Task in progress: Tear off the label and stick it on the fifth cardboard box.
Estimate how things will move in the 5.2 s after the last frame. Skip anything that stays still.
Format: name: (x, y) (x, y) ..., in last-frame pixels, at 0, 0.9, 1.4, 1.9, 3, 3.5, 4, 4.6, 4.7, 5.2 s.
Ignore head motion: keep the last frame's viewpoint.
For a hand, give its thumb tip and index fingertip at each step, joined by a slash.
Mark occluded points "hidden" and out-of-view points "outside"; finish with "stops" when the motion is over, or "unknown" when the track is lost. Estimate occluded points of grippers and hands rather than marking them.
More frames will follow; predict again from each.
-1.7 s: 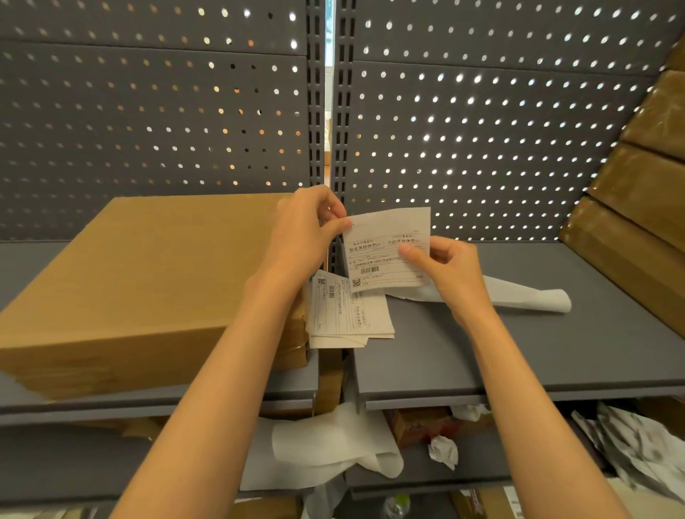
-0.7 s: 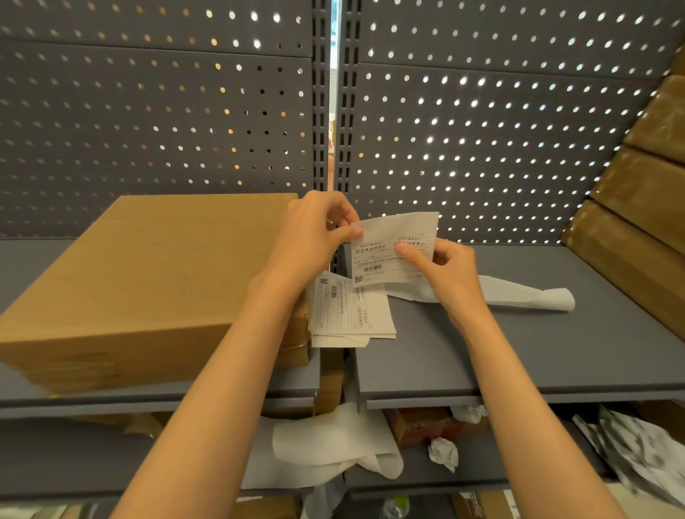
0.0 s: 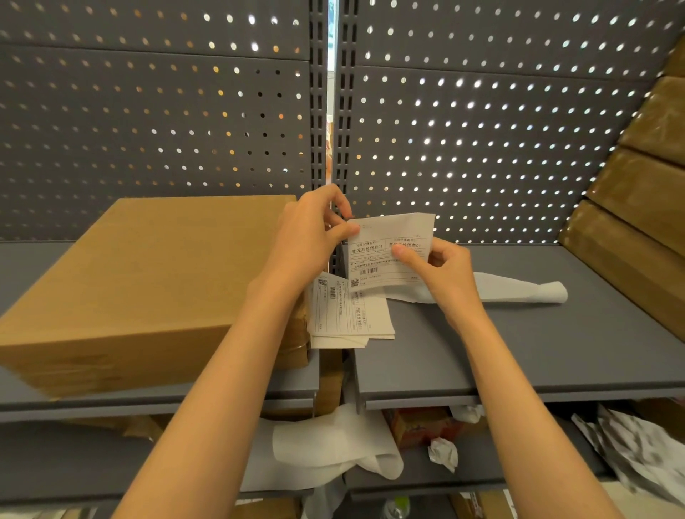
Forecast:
white printed shipping label: (390, 251) (384, 257) (371, 254) (374, 229) (358, 189) (348, 194) (345, 206) (342, 207) (345, 207) (355, 216)
long white backing paper strip: (485, 287) (477, 275) (481, 279) (486, 282) (444, 275) (458, 274) (462, 272) (459, 284) (460, 292) (474, 288)
left hand: (359, 222)/(350, 219) (354, 210)/(352, 215) (335, 200)/(335, 204) (326, 189)/(326, 194) (299, 167)/(301, 173) (294, 166)/(296, 171) (299, 169)/(299, 175) (295, 165)/(294, 168) (295, 166)/(295, 167) (320, 179)/(319, 166)
right hand: (395, 246)/(394, 237) (389, 251)/(397, 255) (424, 230)/(411, 261) (429, 237)/(420, 264) (456, 246)/(445, 274) (480, 248)/(468, 277) (484, 244)/(455, 248) (461, 257)/(465, 240) (455, 252)/(457, 239) (400, 208)/(398, 203)

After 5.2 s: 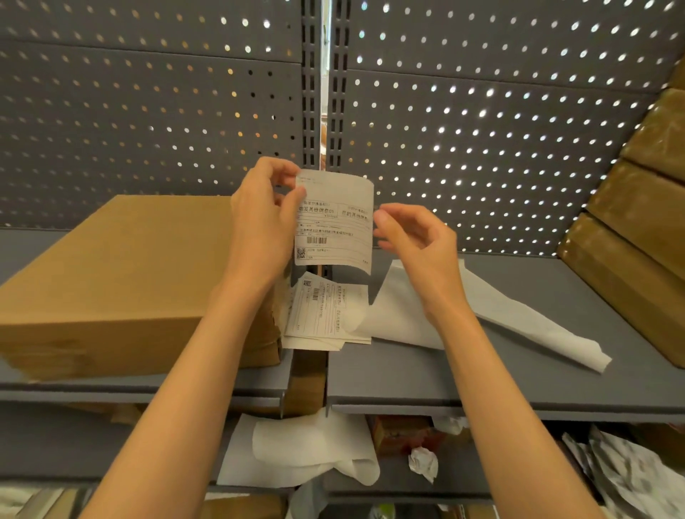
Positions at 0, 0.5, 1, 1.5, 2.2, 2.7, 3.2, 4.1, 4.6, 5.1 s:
white printed shipping label: (334, 219) (293, 218) (157, 203) (163, 214) (181, 240) (194, 238) (196, 241) (200, 246) (192, 247) (187, 244)
left hand: (299, 181)/(299, 168) (246, 181)/(241, 165) (88, 165)/(85, 153) (97, 179)/(81, 165) (136, 218)/(103, 208) (148, 216)/(121, 206) (150, 220)/(124, 207) (151, 222)/(120, 197) (172, 229)/(194, 229) (139, 229)/(149, 235)
right hand: (378, 214)/(377, 208) (334, 206)/(334, 204) (197, 182)/(196, 182) (191, 191)/(192, 189) (205, 213)/(208, 215) (219, 215)/(225, 218) (222, 220)/(226, 219) (231, 218)/(235, 218) (167, 221)/(177, 210) (193, 217)/(216, 204)

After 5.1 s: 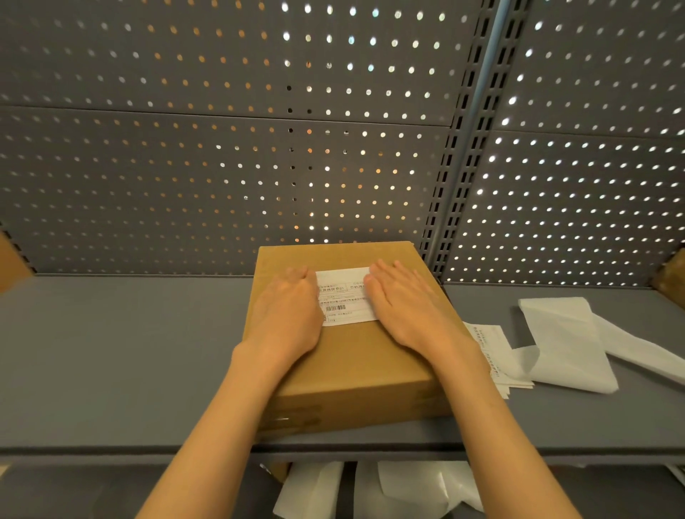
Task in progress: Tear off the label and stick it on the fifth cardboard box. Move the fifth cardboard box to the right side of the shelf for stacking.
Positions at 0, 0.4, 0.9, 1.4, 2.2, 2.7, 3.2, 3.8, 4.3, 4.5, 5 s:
white printed shipping label: (345, 296) (350, 294) (350, 294) (350, 294) (350, 294) (350, 294) (350, 294) (353, 297) (361, 285) (383, 274) (608, 302)
flat brown cardboard box: (348, 333) (348, 333) (348, 333) (348, 333) (348, 333) (348, 333) (348, 333) (350, 333) (353, 324) (371, 314) (564, 343)
left hand: (310, 286)/(312, 289) (336, 298)/(340, 272) (307, 301)/(310, 297) (352, 326)/(351, 288) (336, 314)/(329, 291) (342, 296)/(336, 269) (304, 298)/(281, 283) (280, 342)/(269, 323) (260, 341)/(251, 306) (268, 326)/(260, 285) (438, 331)/(434, 277)
right hand: (369, 275)/(369, 257) (355, 300)/(344, 276) (398, 301)/(392, 273) (358, 330)/(348, 296) (403, 317)/(393, 287) (369, 297)/(362, 272) (419, 293)/(420, 265) (429, 335)/(444, 301) (455, 339)/(478, 296) (483, 345)/(512, 297) outside

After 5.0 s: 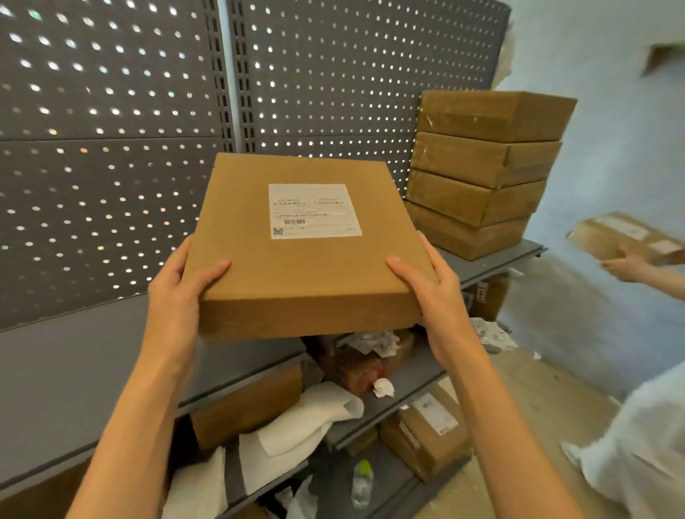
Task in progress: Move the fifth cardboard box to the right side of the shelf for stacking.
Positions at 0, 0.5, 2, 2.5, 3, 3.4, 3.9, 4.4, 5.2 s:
white printed shipping label: (312, 211) (468, 203) (555, 121) (684, 57) (674, 12) outside (632, 5) (608, 26) hidden
flat brown cardboard box: (307, 245) (456, 236) (537, 158) (656, 97) (645, 54) (627, 34) (613, 36) (595, 54) (563, 68)
left hand: (223, 257)/(214, 226) (394, 240)/(372, 211) (555, 163)/(489, 141) outside/(642, 62) (676, 43)/(654, 9) (642, 24)/outside (628, 24)/(576, 2) (597, 30)/(571, 27) (559, 44)/(540, 42)
right hand: (388, 253)/(414, 224) (540, 249)/(555, 221) (574, 152)/(558, 137) (684, 94)/(641, 86) (659, 59)/(632, 49) (667, 34)/(629, 26) (652, 34)/(628, 26) (624, 44)/(616, 43) (597, 53)/(582, 56)

